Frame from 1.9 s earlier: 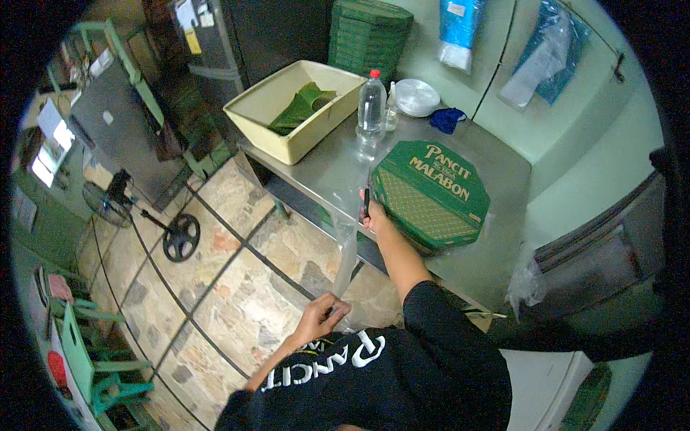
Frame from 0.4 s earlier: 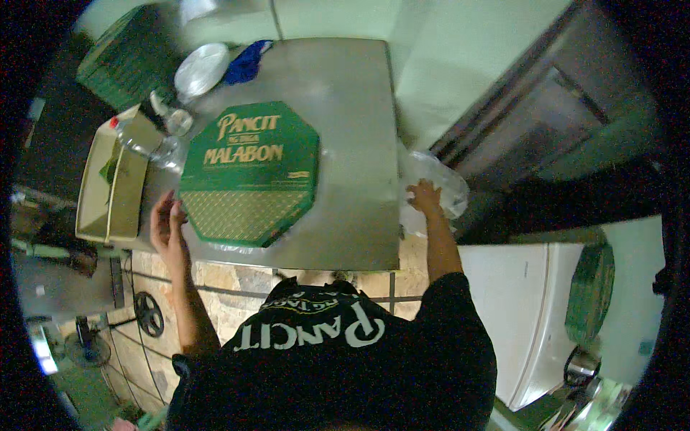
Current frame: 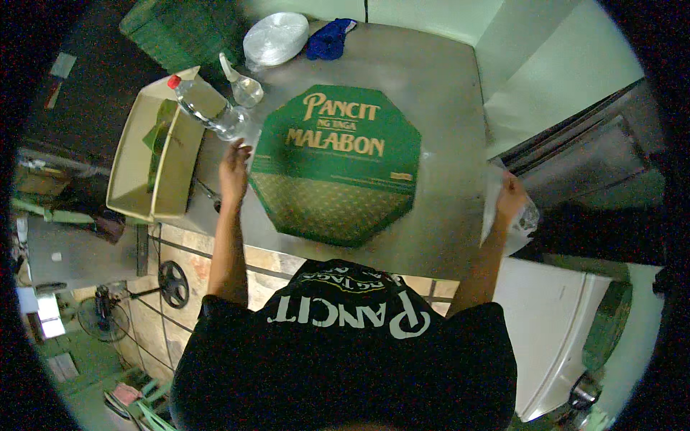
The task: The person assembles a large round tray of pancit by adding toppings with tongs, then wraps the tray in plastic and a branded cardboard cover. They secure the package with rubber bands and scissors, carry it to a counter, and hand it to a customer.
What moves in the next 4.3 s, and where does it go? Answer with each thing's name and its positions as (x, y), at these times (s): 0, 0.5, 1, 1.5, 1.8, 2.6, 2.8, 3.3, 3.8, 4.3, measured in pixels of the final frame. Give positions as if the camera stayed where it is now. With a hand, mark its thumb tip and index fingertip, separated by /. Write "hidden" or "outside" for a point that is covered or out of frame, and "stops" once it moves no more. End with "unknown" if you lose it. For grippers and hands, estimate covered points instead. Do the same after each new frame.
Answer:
green octagonal cardboard cover: (335, 165) (333, 160) (333, 154) (323, 203) (321, 202) (318, 199) (330, 147) (334, 153) (337, 148) (342, 156)
left hand: (246, 149)/(245, 138) (244, 134)/(246, 142) (230, 133)/(253, 138) (197, 187)/(208, 176) unknown
right hand: (497, 182)/(502, 180) (387, 147)/(392, 151) (393, 147)/(396, 151) (440, 216)/(419, 205) (432, 170)/(409, 168) (370, 230)/(393, 208) (390, 144)/(403, 137) (397, 148)/(402, 150) (416, 153)/(427, 147) (424, 116)/(415, 118)

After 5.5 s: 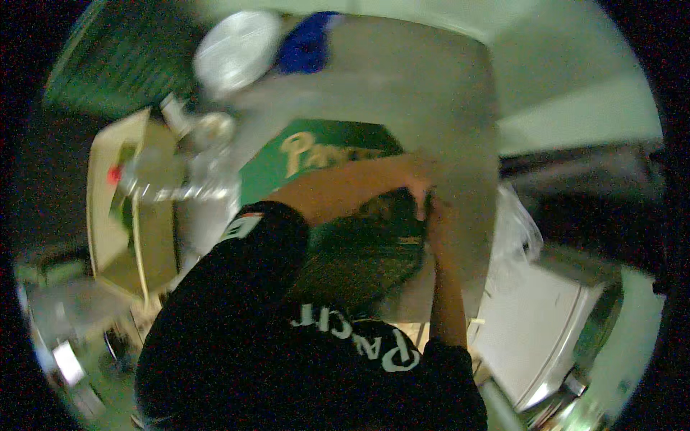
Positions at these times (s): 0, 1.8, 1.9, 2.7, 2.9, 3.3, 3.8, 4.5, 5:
green octagonal cardboard cover: (334, 224) (336, 209) stops
black-handled scissors: hidden (203, 249) (225, 252) (206, 249) stops
light green plastic tying ribbon: hidden hidden hidden outside (277, 424) (316, 384) (324, 118) (439, 284) (353, 236)
left hand: (420, 218)/(437, 186) (213, 250)/(199, 235) (212, 255)/(200, 239) outside (105, 424)/(92, 418) (211, 367)/(214, 347) (251, 128)/(244, 128) (230, 218)/(231, 213) (343, 244)/(354, 241)
right hand: (429, 202)/(426, 201) (486, 285)/(487, 282) (452, 303)/(454, 298) outside/(381, 425) (390, 383)/(386, 375) (471, 392)/(483, 376) (410, 117)/(424, 122) (432, 224)/(438, 226) (380, 205)/(363, 206)

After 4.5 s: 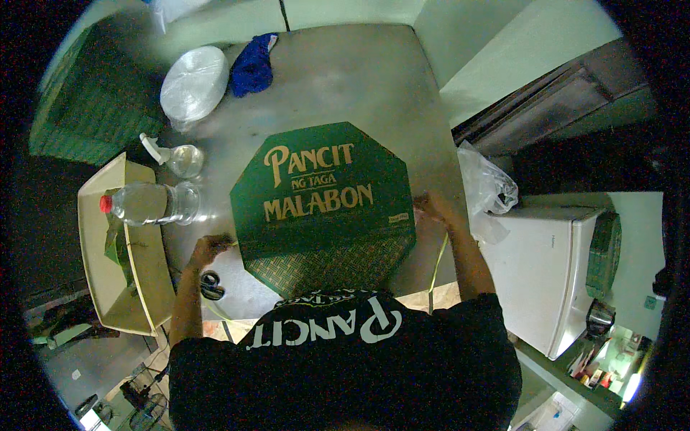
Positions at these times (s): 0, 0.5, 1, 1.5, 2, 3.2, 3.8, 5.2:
light green plastic tying ribbon: (440, 256) (349, 229) (360, 249) (332, 225) (326, 223) (312, 231) (251, 308) (339, 215)
left hand: (224, 248)/(224, 243) (342, 236)/(352, 232) (350, 245)/(347, 247) (253, 256)/(253, 251) (243, 244)/(242, 242) (242, 264)/(242, 262) (253, 248)/(245, 250) (275, 277)/(277, 275)
right hand: (417, 206)/(423, 206) (366, 195)/(350, 200) (364, 219)/(349, 233) (401, 191)/(401, 190) (428, 191)/(429, 198) (380, 184)/(384, 182) (206, 403)/(220, 389) (404, 150)/(404, 149)

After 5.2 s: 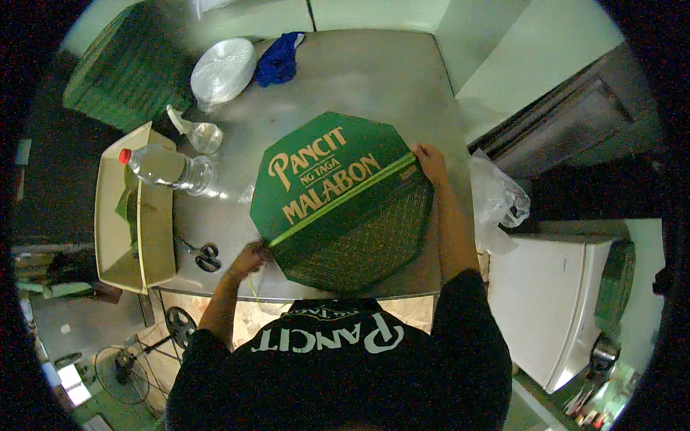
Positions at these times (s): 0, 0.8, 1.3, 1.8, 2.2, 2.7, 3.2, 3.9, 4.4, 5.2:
green octagonal cardboard cover: (342, 201) (350, 211) (347, 202) (343, 191) (342, 198) (333, 195) (382, 170) (382, 172) (345, 172) (361, 183)
light green plastic tying ribbon: (342, 200) (353, 199) (355, 199) (350, 193) (355, 181) (325, 183) (390, 164) (393, 168) (343, 141) (354, 172)
left hand: (269, 251)/(272, 250) (261, 174)/(258, 171) (286, 139)/(285, 140) (273, 143)/(281, 137) (274, 202)/(272, 193) (353, 291)/(350, 285) (382, 173)/(375, 171) (301, 133)/(296, 140) (322, 195)/(331, 192) (394, 190)/(389, 187)
right hand: (414, 148)/(417, 148) (417, 272)/(417, 277) (418, 263)/(412, 268) (420, 249)/(414, 250) (424, 253)/(415, 255) (359, 279)/(357, 283) (464, 211)/(461, 212) (474, 207)/(470, 212) (435, 228)/(425, 235) (465, 203)/(460, 205)

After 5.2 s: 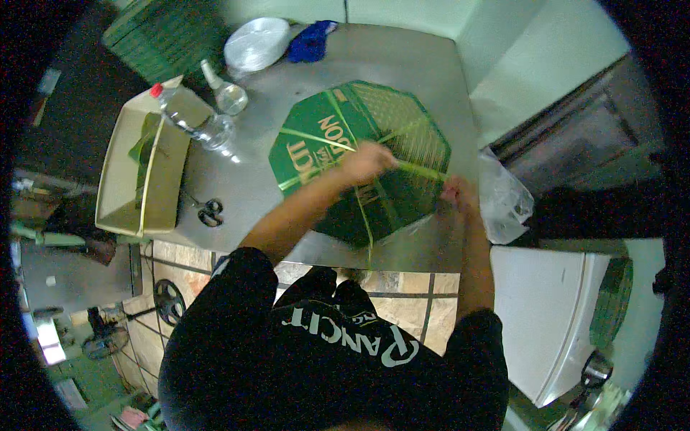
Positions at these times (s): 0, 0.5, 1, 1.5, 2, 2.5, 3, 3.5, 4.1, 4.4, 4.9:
green octagonal cardboard cover: (359, 162) (372, 154) (371, 154) (346, 144) (354, 134) (360, 133) (376, 135) (391, 131) (393, 156) stops
light green plastic tying ribbon: (354, 150) (379, 144) (381, 140) (334, 125) (348, 119) (353, 117) (375, 122) (387, 120) (392, 137) (394, 147) (394, 149)
left hand: (386, 168)/(383, 167) (298, 108)/(296, 107) (306, 111)/(313, 116) (374, 243)/(372, 230) (357, 241)/(367, 234) (402, 233)/(405, 228) (437, 148)/(438, 154) (351, 71)/(347, 74) (309, 100)/(318, 102) (381, 128)/(383, 125) (373, 157)/(393, 144)
right hand: (451, 193)/(447, 195) (450, 197)/(446, 201) (462, 198)/(454, 199) (393, 203)/(391, 212) (410, 201)/(404, 210) (414, 207)/(410, 217) (476, 154)/(470, 158) (434, 214)/(429, 223) (493, 145)/(488, 162) (499, 148)/(492, 162) (471, 106)/(478, 112)

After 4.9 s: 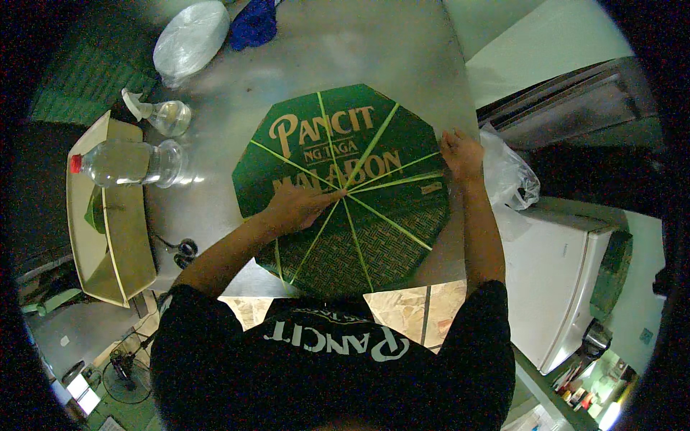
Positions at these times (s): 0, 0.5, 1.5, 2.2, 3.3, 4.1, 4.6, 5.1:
black-handled scissors: (179, 250) (179, 250) (179, 250) (179, 250) (179, 250) (179, 250) (200, 231) (430, 148)
light green plastic tying ribbon: (344, 192) (343, 194) (330, 214) (335, 234) (342, 204) (341, 243) (341, 243) (341, 195)
left hand: (320, 207)/(342, 192) (319, 211)/(342, 191) (324, 225)/(329, 212) (312, 235)/(307, 219) (337, 183)/(343, 174) (218, 180)/(199, 183) (182, 233)/(188, 231) (345, 186)/(319, 191)
right hand: (444, 137)/(449, 143) (479, 151)/(481, 148) (348, 194)/(353, 194) (372, 173)/(372, 159) (344, 183)/(346, 179) (375, 213)/(376, 189) (222, 261)/(218, 244) (450, 178)/(460, 167)

